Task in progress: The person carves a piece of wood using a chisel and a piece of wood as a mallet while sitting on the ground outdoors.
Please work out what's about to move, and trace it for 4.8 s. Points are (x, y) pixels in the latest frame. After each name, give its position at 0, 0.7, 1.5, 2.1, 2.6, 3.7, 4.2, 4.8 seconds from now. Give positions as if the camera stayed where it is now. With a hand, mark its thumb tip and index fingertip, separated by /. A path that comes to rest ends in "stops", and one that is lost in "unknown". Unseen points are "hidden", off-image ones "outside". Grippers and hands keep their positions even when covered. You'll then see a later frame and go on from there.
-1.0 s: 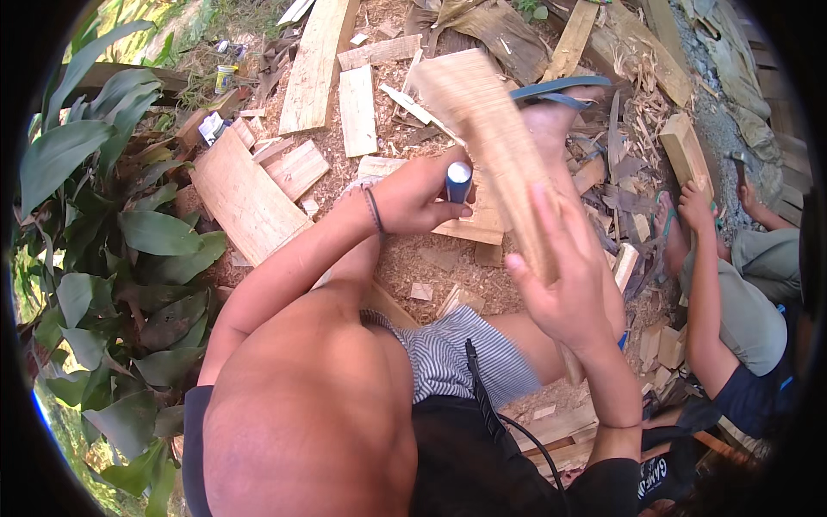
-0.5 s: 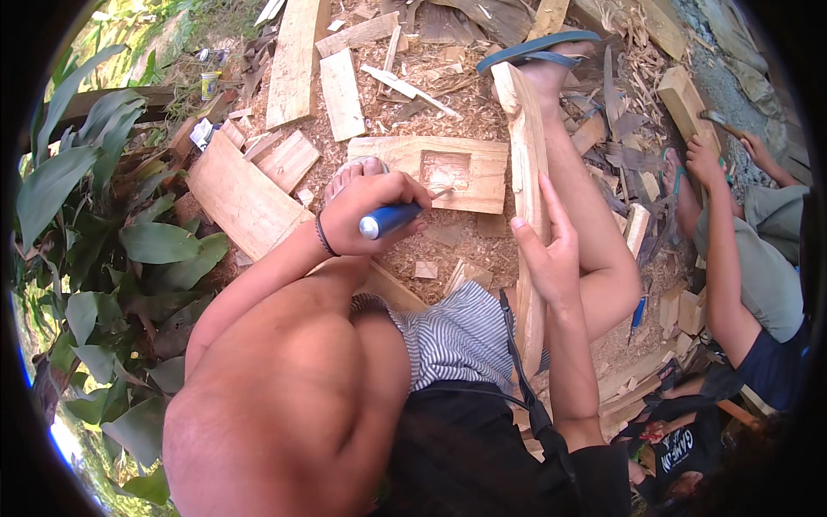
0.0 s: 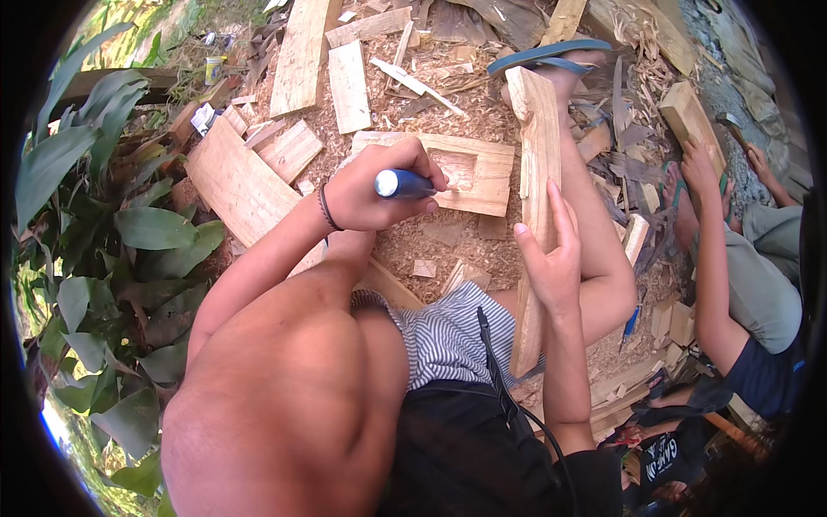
blue-handled chisel: (411, 186) (435, 163) (450, 141) (464, 143) (435, 189) (426, 159) (413, 177) (399, 196)
long wooden mallet stick: (539, 213) (544, 210) (540, 212) (608, 126) (564, 148) (543, 197) (464, 152) (574, 204)
left hand: (430, 207)/(420, 180) (446, 191)/(443, 164) (465, 176)/(461, 146) (475, 170)/(471, 136) (445, 215)/(449, 197) (446, 188)/(437, 162) (481, 178)/(478, 154) (420, 212)/(401, 185)
right hand: (521, 226)/(550, 181) (523, 224)/(552, 182) (523, 219)/(550, 177) (558, 180)/(565, 75) (549, 202)/(568, 125) (529, 217)/(551, 172) (502, 233)/(500, 141) (556, 205)/(595, 168)

